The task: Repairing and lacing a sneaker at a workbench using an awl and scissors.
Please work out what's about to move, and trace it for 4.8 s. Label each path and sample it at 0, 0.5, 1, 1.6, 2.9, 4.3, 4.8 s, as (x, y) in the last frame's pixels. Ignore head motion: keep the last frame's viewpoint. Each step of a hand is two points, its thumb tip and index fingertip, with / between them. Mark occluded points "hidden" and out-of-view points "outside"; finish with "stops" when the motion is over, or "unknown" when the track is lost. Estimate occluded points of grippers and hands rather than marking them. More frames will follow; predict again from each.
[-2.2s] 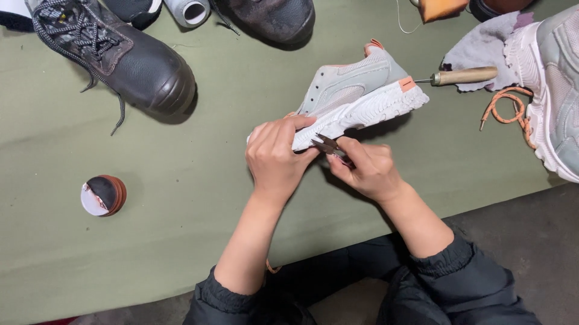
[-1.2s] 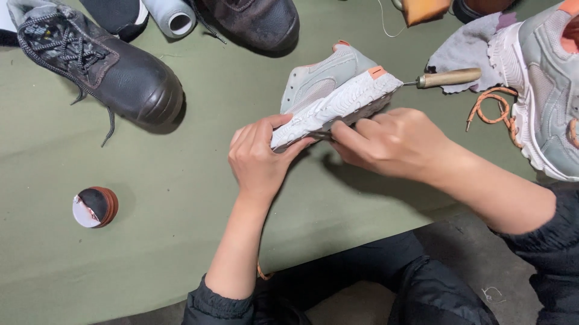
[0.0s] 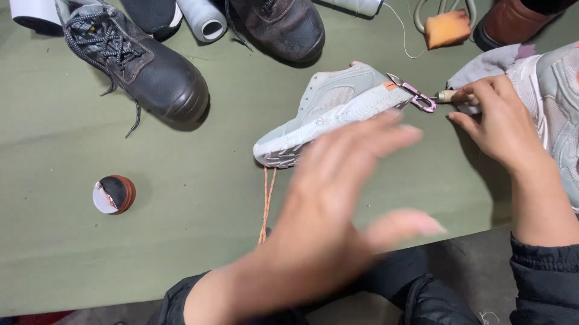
wooden-handled awl: (454, 97) (447, 91) (492, 86) (349, 152) (343, 151) (408, 150) (408, 150)
right hand: (453, 119)/(459, 97) (445, 97)/(449, 85) (513, 90)/(513, 87) (348, 156)/(339, 159) (338, 141)/(329, 156) (388, 144)/(399, 117) (347, 147)/(345, 128)

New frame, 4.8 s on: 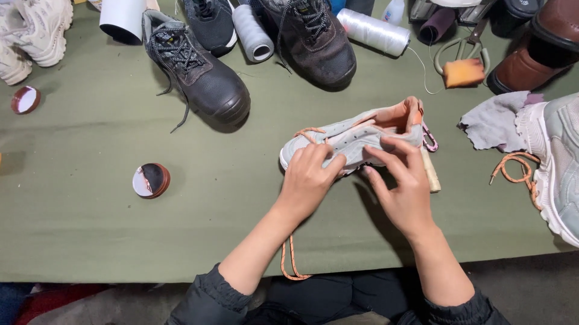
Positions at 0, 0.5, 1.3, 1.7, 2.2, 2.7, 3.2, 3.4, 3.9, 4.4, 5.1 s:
grey and orange sneaker: (357, 138) (355, 147) (354, 145) (355, 149) (352, 149) (352, 149) (355, 147) (354, 145) (354, 146) (353, 143) (362, 162)
wooden-handled awl: (430, 172) (427, 158) (445, 168) stops
left hand: (347, 167)/(338, 161) (339, 173)/(338, 183) (350, 191)/(344, 151) (338, 190)/(339, 129) (340, 185)/(335, 129) (337, 181)/(335, 131) (346, 182)/(350, 143) (345, 180)/(351, 146) (340, 178)/(347, 153) (338, 179)/(340, 157) (347, 181)/(338, 185)
right hand: (371, 164)/(372, 146) (427, 175)/(424, 162) (366, 176)/(361, 163) (366, 169)/(366, 152) (378, 166)/(381, 154) (372, 174)/(370, 164) (376, 149)/(374, 153) (371, 147)/(376, 156) (363, 171)/(372, 165) (368, 162)/(366, 161) (365, 208)/(363, 191)

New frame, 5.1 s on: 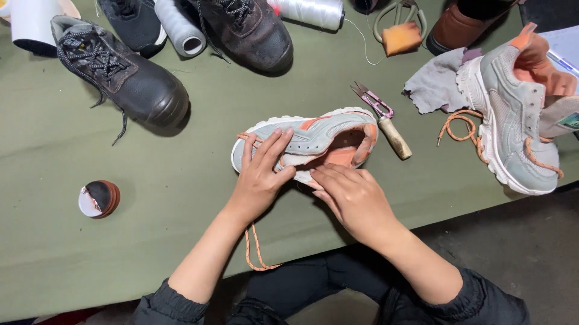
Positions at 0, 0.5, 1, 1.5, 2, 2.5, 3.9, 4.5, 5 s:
grey and orange sneaker: (308, 144) (305, 145) (305, 147) (286, 119) stops
wooden-handled awl: (394, 137) (394, 137) (394, 137) (381, 127) (333, 160) (309, 142) (306, 140) (307, 147) (310, 150)
left hand: (297, 166)/(289, 171) (293, 164)/(285, 172) (297, 168)/(288, 176) (268, 137)/(266, 153) (273, 138)/(277, 152) (280, 139)/(272, 155) (288, 148)/(283, 148) stops
right hand: (316, 191)/(313, 174) (310, 176)/(315, 164) (317, 166)/(315, 167) (382, 136)/(381, 115) (337, 169)/(332, 155) (313, 146)/(319, 147) (318, 152)/(313, 147) (319, 155)/(314, 151) (317, 160)/(312, 156)

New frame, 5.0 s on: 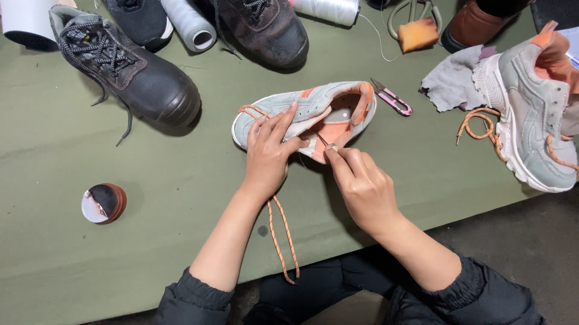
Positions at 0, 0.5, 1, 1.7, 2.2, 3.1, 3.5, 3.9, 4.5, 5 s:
grey and orange sneaker: (306, 120) (306, 120) (307, 120) (306, 113) (304, 112) (303, 117) (302, 113) (304, 112) (312, 103) (311, 95)
wooden-handled awl: (332, 149) (343, 154) (344, 160) (405, 162) (410, 152) (418, 136) stops
short piece of white thread: hidden hidden hidden hidden hidden hidden (329, 112) (425, 199) (434, 215) (338, 133)
left hand: (303, 143)/(302, 145) (302, 144)/(304, 146) (298, 142)/(307, 146) (292, 140)/(301, 145) (293, 140)/(302, 144) (295, 150)/(306, 146) (294, 148)/(305, 144) (301, 142)/(294, 135) (289, 98)/(278, 109) (286, 88)/(282, 93)
right hand: (339, 159)/(333, 155) (338, 161)/(348, 151) (339, 164)/(346, 155) (399, 157)/(410, 145) (379, 135)/(377, 127) (313, 122)/(318, 130) (337, 105)/(330, 118) (457, 179)/(447, 191) (429, 170)/(415, 175) (315, 123)/(319, 122)

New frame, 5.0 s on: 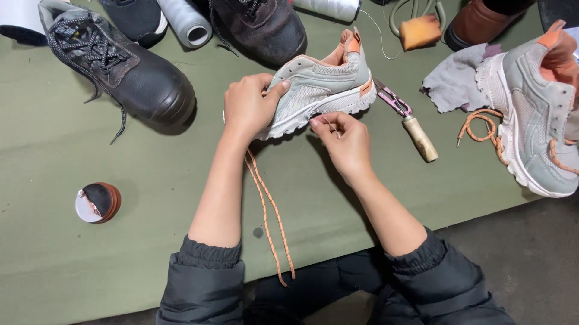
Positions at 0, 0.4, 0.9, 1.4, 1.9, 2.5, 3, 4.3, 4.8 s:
grey and orange sneaker: (309, 94) (307, 94) (309, 97) (309, 96) (308, 97) (309, 97) (310, 97) (310, 105) (308, 107)
short piece of white thread: (337, 134) (328, 129) (318, 122) (342, 161) hidden hidden hidden (473, 252) hidden
left hand: (284, 87)/(280, 91) (285, 88)/(281, 92) (286, 89)/(282, 92) (286, 90)/(282, 92) (286, 89)/(283, 93) (286, 90)/(282, 96) (287, 90)/(283, 97) (299, 114)/(289, 115) (315, 144)/(307, 136)
right hand: (313, 123)/(317, 122) (317, 118)/(316, 123) (324, 124)/(323, 129) (338, 126)/(343, 131) (314, 118)/(316, 124) (319, 118)/(324, 120) (327, 115)/(328, 117) (476, 254)/(471, 261) (425, 265)/(426, 254)

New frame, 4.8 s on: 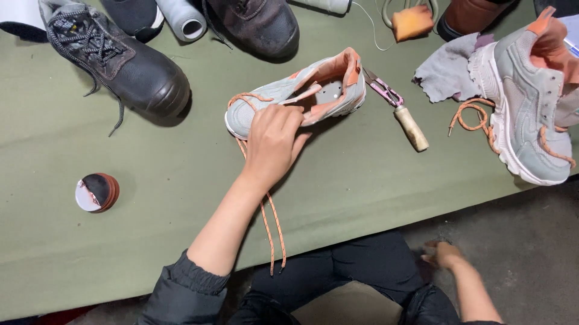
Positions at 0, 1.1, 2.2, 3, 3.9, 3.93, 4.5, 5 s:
grey and orange sneaker: (299, 97) (298, 101) (300, 106) stops
wooden-handled awl: (411, 128) (411, 128) (397, 152) (345, 131) stops
left hand: (307, 134)/(298, 125) (301, 143)/(299, 142) (302, 147)/(300, 142) (299, 148)/(302, 144) stops
right hand: (423, 259)/(424, 248) (319, 109)/(321, 105) (386, 148)/(385, 133) (345, 137)/(348, 126) (341, 134)/(343, 126) (342, 134)/(344, 126) (345, 135)/(347, 124) (344, 136)/(348, 130)

